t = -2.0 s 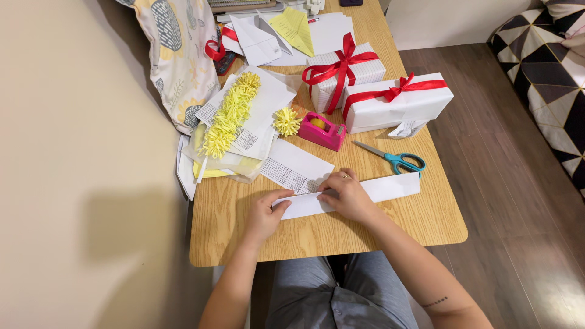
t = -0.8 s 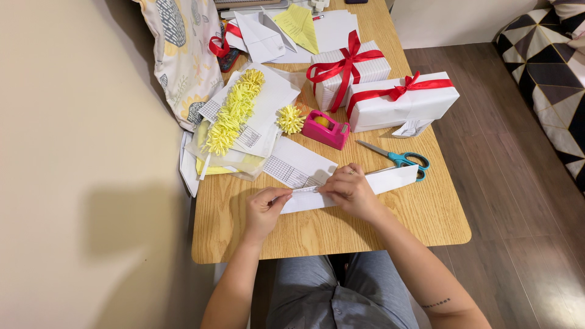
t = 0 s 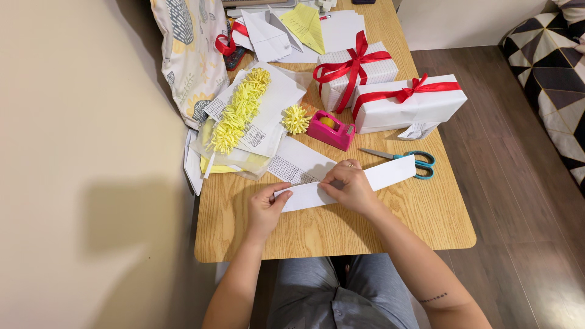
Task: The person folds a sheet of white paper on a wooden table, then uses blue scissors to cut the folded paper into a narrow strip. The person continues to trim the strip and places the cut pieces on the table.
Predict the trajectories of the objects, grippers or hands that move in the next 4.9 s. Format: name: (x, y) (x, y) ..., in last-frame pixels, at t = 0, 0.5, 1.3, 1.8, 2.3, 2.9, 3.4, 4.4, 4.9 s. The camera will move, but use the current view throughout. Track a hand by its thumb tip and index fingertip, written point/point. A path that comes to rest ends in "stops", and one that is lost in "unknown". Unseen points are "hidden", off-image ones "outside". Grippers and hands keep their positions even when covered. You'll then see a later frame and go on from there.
folded white paper strip: (346, 184) (344, 183) (339, 185) (339, 184) (340, 183) (339, 185) (336, 184) (327, 190) (333, 189)
left hand: (290, 193)/(289, 185) (289, 192)/(288, 187) (283, 193)/(279, 179) (284, 193)/(281, 182) (284, 201)/(290, 194) (272, 212)/(269, 191) (318, 193)/(322, 178) (317, 202)/(336, 185) (328, 199)/(336, 184)
right hand: (322, 187)/(327, 185) (321, 186)/(326, 185) (313, 186)/(315, 184) (313, 186)/(315, 183) (312, 194)/(309, 193) (316, 216)/(305, 201) (323, 208)/(320, 197) (374, 178)/(376, 174) (342, 209)/(340, 199)

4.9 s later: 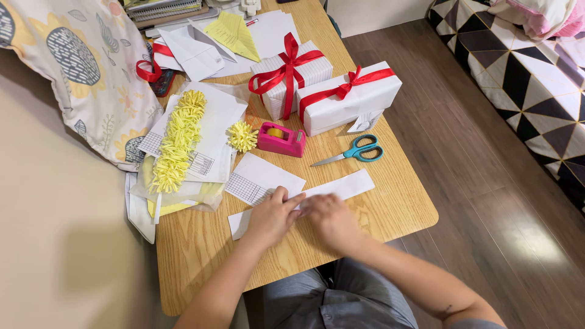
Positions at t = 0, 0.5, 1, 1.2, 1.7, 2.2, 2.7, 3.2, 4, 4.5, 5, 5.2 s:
folded white paper strip: (303, 203) (302, 205) (300, 210) (301, 210) (299, 211) (299, 209) (294, 212) (293, 212) (285, 193) (290, 169) (266, 162) (263, 158)
blue-handled scissors: (347, 154) (347, 154) (347, 154) (347, 154) (347, 154) (347, 154) (347, 154) (344, 165) (369, 159) (375, 135) (331, 161) (338, 166)
left hand: (300, 214)/(304, 197) (289, 223)/(292, 199) (244, 242)/(235, 213) (230, 246)/(218, 216) (297, 243)/(295, 221) (270, 254)/(269, 232) (221, 269)/(219, 253) (324, 217)/(311, 187) (303, 180)/(306, 165) (331, 186)/(326, 150) (305, 160)/(290, 139) (299, 157)/(284, 140)
right hand: (316, 221)/(312, 211) (349, 213)/(350, 197) (369, 207)/(371, 197) (369, 208)/(372, 198) (302, 240)/(301, 217) (345, 220)/(341, 208) (373, 201)/(374, 199) (363, 167)/(354, 157) (350, 178)/(354, 160) (350, 149)/(356, 133) (329, 187)/(331, 156) (332, 188)/(332, 164)

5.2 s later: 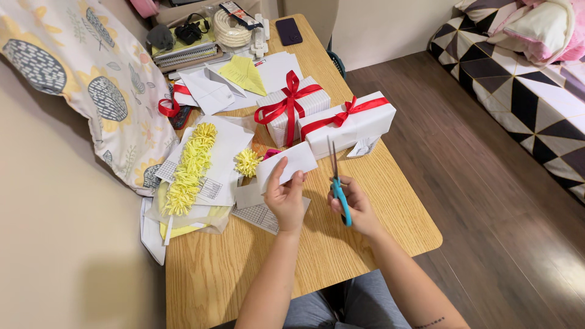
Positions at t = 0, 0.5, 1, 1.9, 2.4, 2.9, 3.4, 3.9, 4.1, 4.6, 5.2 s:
folded white paper strip: (267, 175) (273, 178) (274, 178) (276, 178) (278, 178) (271, 178) (274, 180) (273, 179) (274, 179) (273, 179) (278, 180)
left hand: (300, 173)/(286, 159) (310, 177)/(299, 161) (310, 177)/(299, 161) (312, 179)/(301, 162) (315, 180)/(305, 164) (308, 177)/(297, 160) (312, 178)/(302, 162) (312, 178)/(301, 162) (311, 177)/(302, 162) (311, 177)/(300, 161) (316, 180)/(307, 164)

